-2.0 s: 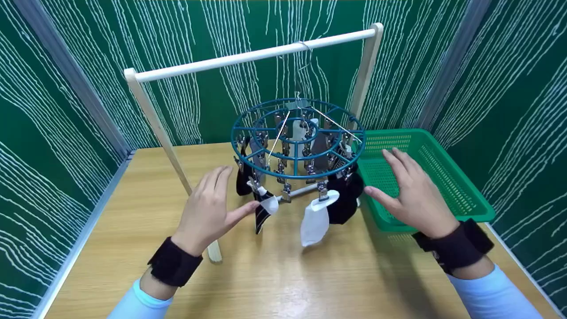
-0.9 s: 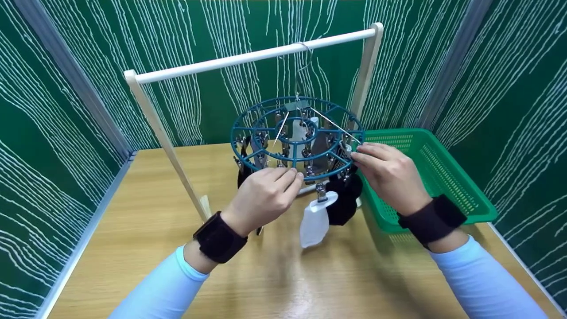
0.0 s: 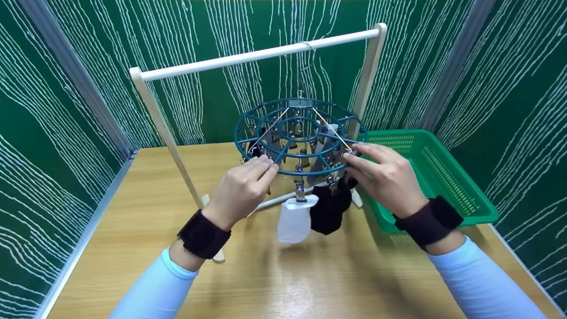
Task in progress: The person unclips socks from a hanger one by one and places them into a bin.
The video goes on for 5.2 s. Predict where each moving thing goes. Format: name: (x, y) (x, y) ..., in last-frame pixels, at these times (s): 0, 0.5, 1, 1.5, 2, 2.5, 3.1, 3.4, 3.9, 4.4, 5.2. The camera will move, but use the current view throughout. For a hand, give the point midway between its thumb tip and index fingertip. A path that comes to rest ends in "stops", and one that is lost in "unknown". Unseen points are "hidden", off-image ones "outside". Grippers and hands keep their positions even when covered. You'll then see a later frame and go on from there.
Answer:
left hand: (284, 166) (284, 167) (304, 189) stops
right hand: (358, 162) (356, 167) (354, 166) (352, 169) (354, 167) (357, 166) (336, 211) (322, 222) (309, 218) (304, 218) (306, 223)

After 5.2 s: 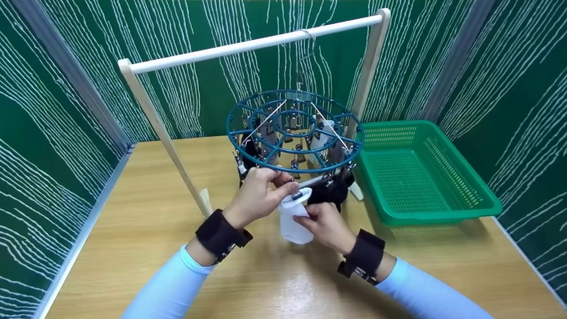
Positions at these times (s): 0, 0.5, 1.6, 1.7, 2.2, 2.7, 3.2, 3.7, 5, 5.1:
white sock: (294, 218) (297, 230) (329, 219) (334, 212) (374, 171) (399, 138) (401, 140) (394, 161) (388, 192) (388, 192)
right hand: (307, 218) (310, 226) (341, 201) (347, 194) (392, 153) (418, 123) (416, 126) (409, 146) (399, 176) (401, 176)

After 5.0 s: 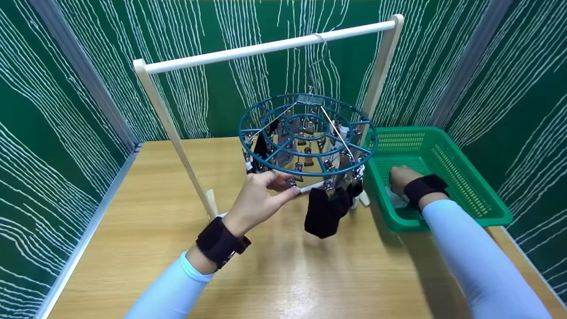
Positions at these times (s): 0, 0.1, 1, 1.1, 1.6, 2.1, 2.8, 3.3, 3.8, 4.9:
left hand: (308, 184) (307, 184) (307, 184) (305, 184) (301, 188) (317, 171) (294, 163) (279, 155) (276, 150) (309, 179)
right hand: (407, 183) (408, 183) (399, 162) (400, 156) (396, 135) (384, 133) (379, 137) (376, 145) (370, 149) (372, 150)

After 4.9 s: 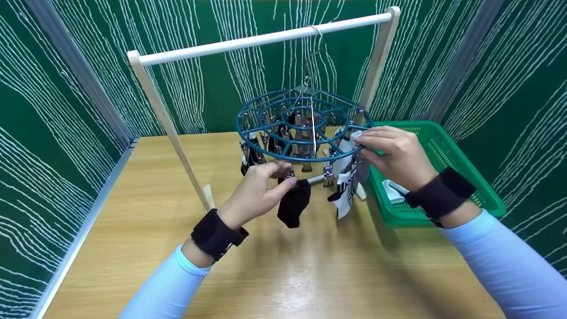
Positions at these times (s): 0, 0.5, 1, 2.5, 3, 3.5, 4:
black sock: (294, 203) (294, 203) (294, 203) (298, 206) (295, 211) (296, 215) (301, 229)
right hand: (369, 144) (369, 145) (371, 155) (307, 215) (305, 214) (307, 220) (312, 228)

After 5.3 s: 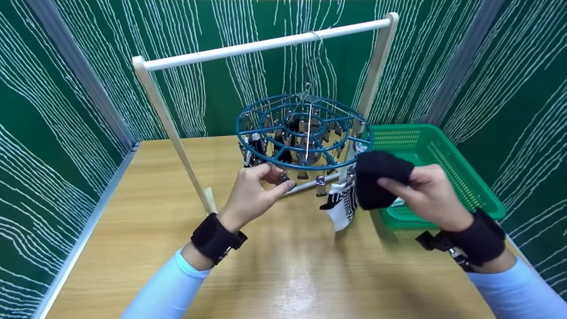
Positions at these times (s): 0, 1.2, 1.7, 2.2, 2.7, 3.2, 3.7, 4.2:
black sock: (379, 179) (408, 150) (410, 162) (388, 176) (386, 180) (400, 193) stops
left hand: (300, 182) (300, 179) (302, 179) (301, 180) (301, 181) (303, 183) (299, 185) (313, 169)
right hand: (389, 179) (430, 149) (425, 159) (410, 179) (404, 186) (394, 157) (386, 134) (379, 137)

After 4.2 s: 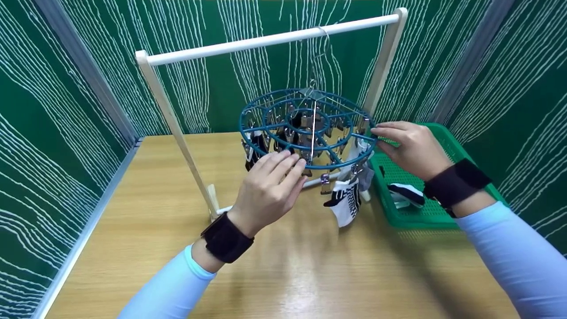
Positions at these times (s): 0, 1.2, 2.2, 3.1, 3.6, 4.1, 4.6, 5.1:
black-and-white patterned sock: (344, 204) (344, 204) (344, 204) (344, 204) (344, 204) (298, 213) (295, 213) (292, 213)
left hand: (316, 167) (279, 150) (259, 138) (312, 174) (317, 174) (318, 177) stops
right hand: (384, 136) (374, 144) (353, 156) (351, 156) (351, 155) (351, 157) (354, 163) (357, 190)

